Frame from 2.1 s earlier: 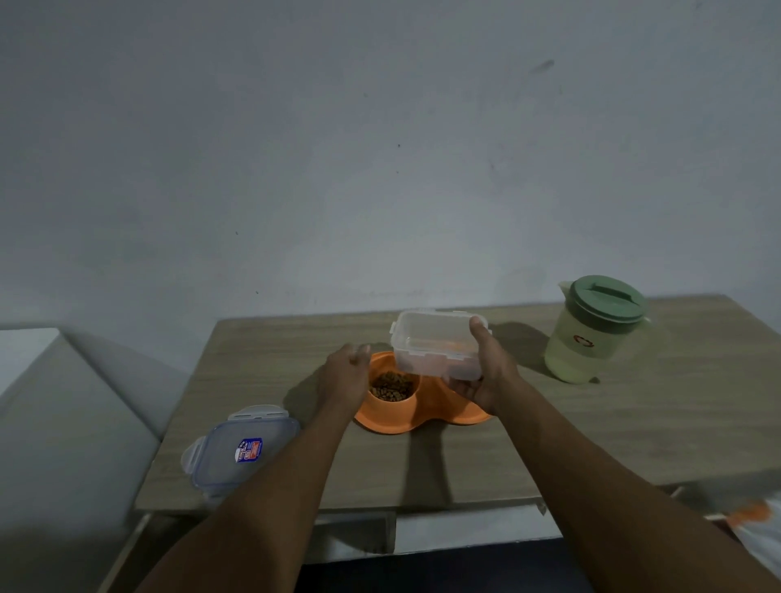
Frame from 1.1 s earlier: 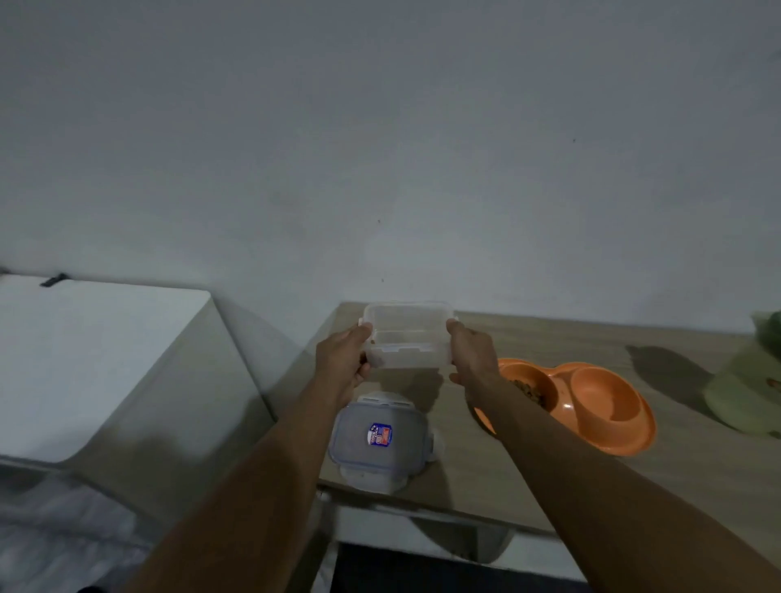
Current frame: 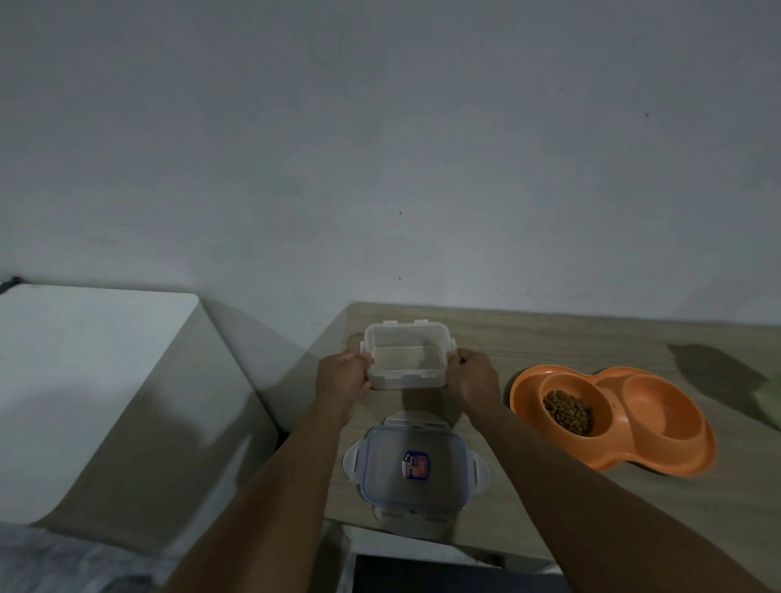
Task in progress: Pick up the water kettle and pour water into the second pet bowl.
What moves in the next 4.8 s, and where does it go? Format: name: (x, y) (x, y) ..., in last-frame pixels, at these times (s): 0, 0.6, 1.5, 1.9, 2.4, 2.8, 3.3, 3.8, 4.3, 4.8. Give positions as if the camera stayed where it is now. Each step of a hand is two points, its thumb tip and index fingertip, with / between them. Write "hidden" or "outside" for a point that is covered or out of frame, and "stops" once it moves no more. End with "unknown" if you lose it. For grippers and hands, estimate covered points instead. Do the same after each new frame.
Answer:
green-lidded water pitcher: (770, 399) (770, 399) (770, 399) outside outside (777, 388) (746, 401) (734, 407) (730, 408) (745, 405)
left hand: (367, 357)/(365, 351) (388, 319)/(373, 307) outside outside outside outside outside outside outside outside
right hand: (454, 350)/(445, 372) (547, 332)/(540, 364) outside outside outside outside outside outside outside outside

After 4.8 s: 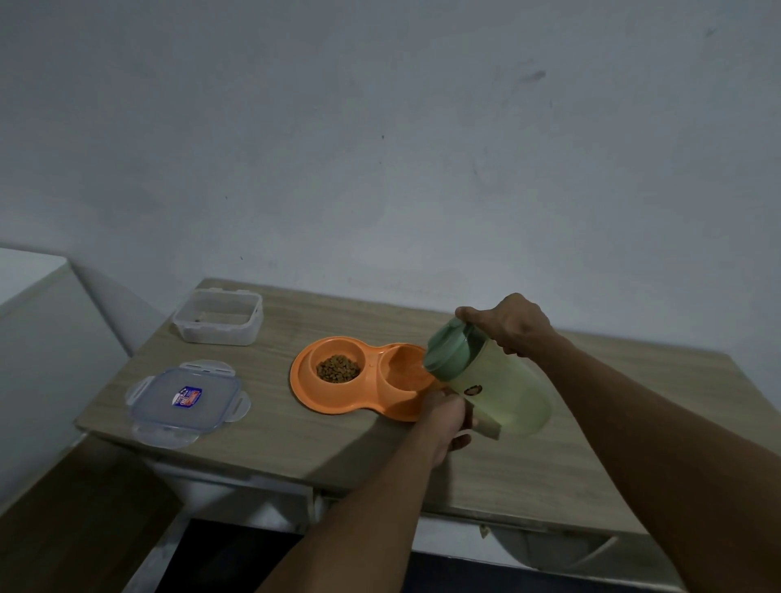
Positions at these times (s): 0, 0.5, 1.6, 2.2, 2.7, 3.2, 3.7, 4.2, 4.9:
green-lidded water pitcher: (487, 378) (489, 378) (491, 376) (491, 375) (491, 374) (486, 374) (509, 368) (531, 361) (530, 358)
left hand: (472, 411)/(476, 392) (470, 410)/(473, 395) (474, 411)/(472, 393) (474, 411)/(471, 392) (474, 409)/(474, 395) (464, 411)/(472, 397) (514, 320)/(511, 338) (547, 332)/(538, 335) (539, 330)/(533, 328)
right hand: (459, 310)/(493, 336) (458, 309)/(493, 335) (457, 306)/(493, 330) (456, 305)/(491, 329) (457, 305)/(493, 327) (478, 302)/(512, 331) (556, 324)/(543, 362) (581, 327)/(564, 363) (586, 318)/(581, 352)

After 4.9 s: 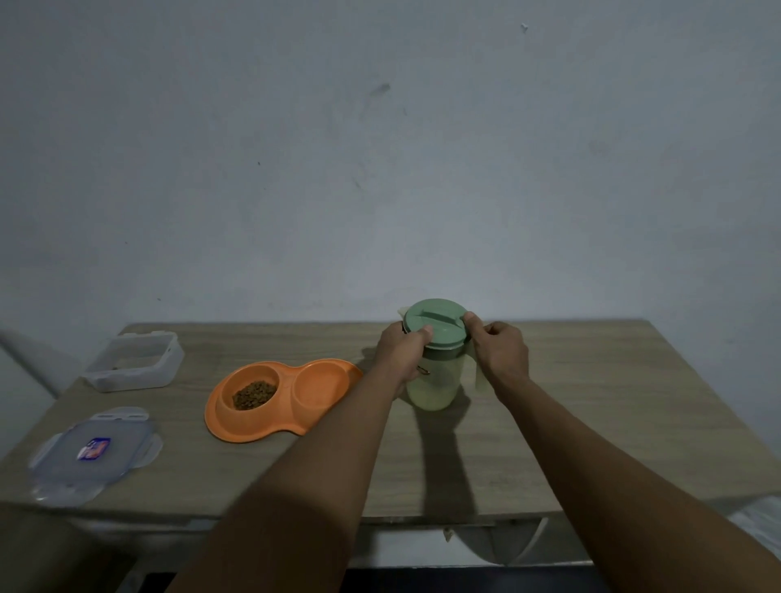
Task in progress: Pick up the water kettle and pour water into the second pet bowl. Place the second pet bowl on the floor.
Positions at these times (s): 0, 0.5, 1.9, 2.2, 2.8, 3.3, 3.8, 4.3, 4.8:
orange double pet bowl: (286, 399) (286, 399) (285, 403) (287, 412) (294, 495) outside outside outside outside
left hand: (428, 326)/(427, 325) (356, 318)/(349, 311) (228, 398)/(213, 409) (225, 406)/(214, 415) (234, 456)/(224, 454) outside/(356, 564) outside outside outside
right hand: (469, 308)/(472, 341) (427, 280)/(430, 289) (342, 388)/(362, 403) (345, 396)/(374, 409) (367, 511)/(398, 546) outside unknown

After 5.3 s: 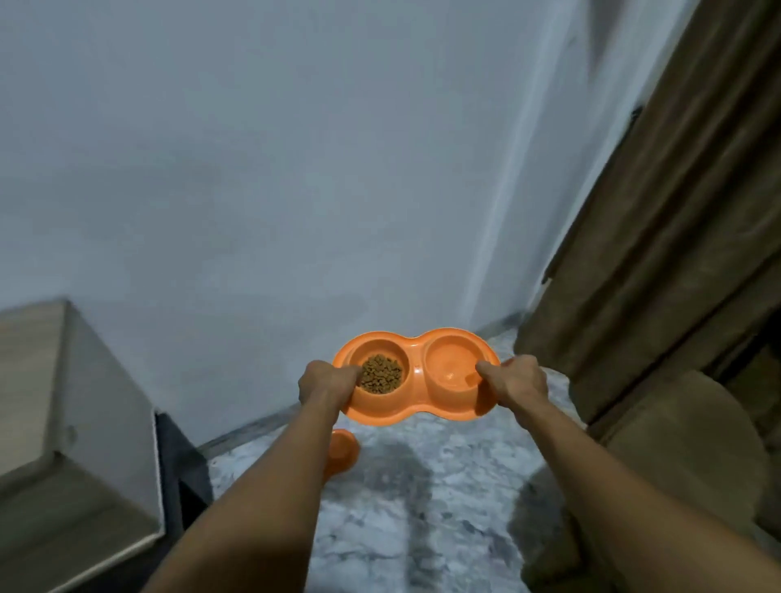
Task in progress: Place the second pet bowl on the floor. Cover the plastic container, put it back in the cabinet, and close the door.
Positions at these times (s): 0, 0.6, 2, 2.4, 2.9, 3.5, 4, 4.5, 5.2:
orange double pet bowl: (416, 375) (376, 435) (358, 522) (352, 518) (349, 513) (350, 514) (357, 508) hidden hidden
left hand: (362, 376)/(348, 385) (330, 455)/(314, 477) (333, 543)/(332, 548) (327, 535)/(325, 542) (324, 530)/(313, 540) (326, 527)/(318, 541) (309, 491)/(285, 493) (102, 374)/(31, 379) unknown
right hand: (474, 363)/(490, 382) (418, 407)/(433, 414) (381, 503)/(387, 506) (376, 498)/(382, 501) (372, 493)/(380, 495) (371, 493)/(382, 492) (361, 456)/(370, 445) (243, 317)/(249, 297) unknown

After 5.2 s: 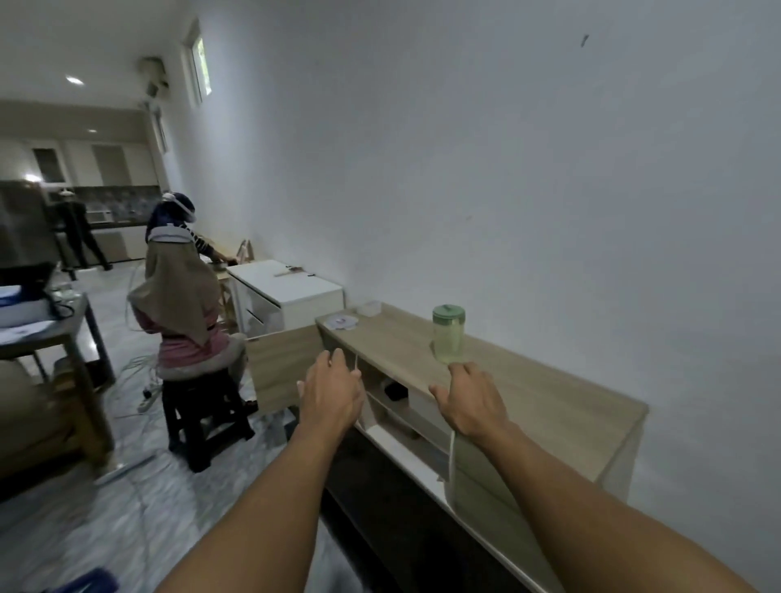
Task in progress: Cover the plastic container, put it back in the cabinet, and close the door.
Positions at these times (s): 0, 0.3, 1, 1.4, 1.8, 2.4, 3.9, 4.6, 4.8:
clear lid with blue rim and label: (342, 322) (342, 322) (342, 322) (342, 322) (342, 322) (340, 324) (368, 296) (369, 306) (367, 304)
left hand: (355, 368)/(338, 353) (320, 353)/(311, 341) (290, 308)/(287, 304) (287, 289)/(287, 285) (312, 294)/(313, 291) (332, 319)/(337, 314) (359, 288)/(359, 288) (358, 299)/(357, 300) (357, 298)/(355, 298)
right hand: (433, 383)/(450, 372) (380, 363)/(397, 357) (327, 308)/(337, 306) (318, 299)/(329, 299) (332, 304)/(345, 304) (338, 323)/(355, 323) (373, 296)/(374, 295) (373, 304)/(378, 306) (372, 305)/(375, 304)

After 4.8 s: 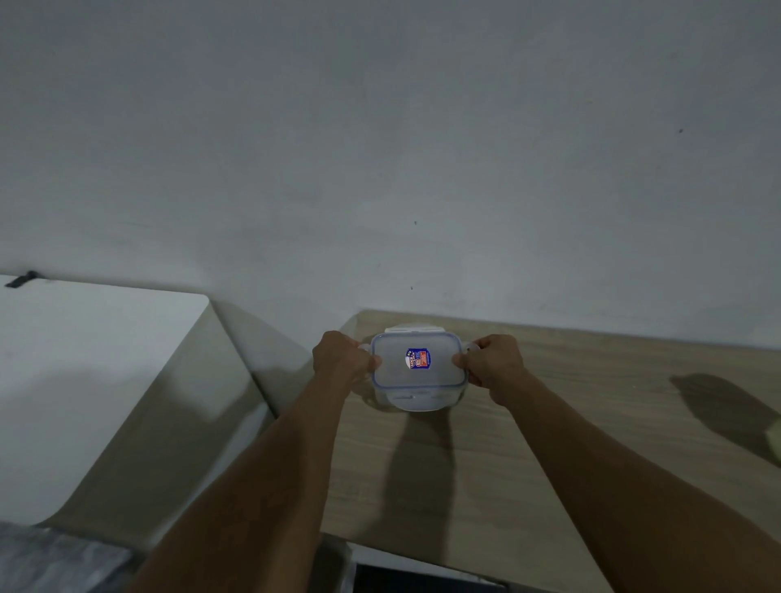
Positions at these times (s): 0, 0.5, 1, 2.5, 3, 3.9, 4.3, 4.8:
clear plastic container: (419, 379) (419, 379) (418, 379) (416, 378) (419, 377) (417, 374) (424, 402) outside
clear lid with blue rim and label: (419, 361) (418, 359) (419, 361) (417, 360) (419, 361) (418, 358) (424, 382) (508, 577)
left hand: (389, 363)/(367, 360) (378, 358)/(357, 353) (377, 361)/(353, 352) (379, 360)/(367, 359) (369, 352)/(357, 351) (373, 354)/(356, 360) (399, 393)/(385, 381) outside/(426, 569)
right hand: (448, 361)/(458, 356) (448, 359)/(461, 359) (450, 358)/(468, 351) (425, 399)/(450, 356) (425, 392)/(430, 331) (435, 359)/(453, 370) (463, 390)/(467, 403) (574, 588)/outside

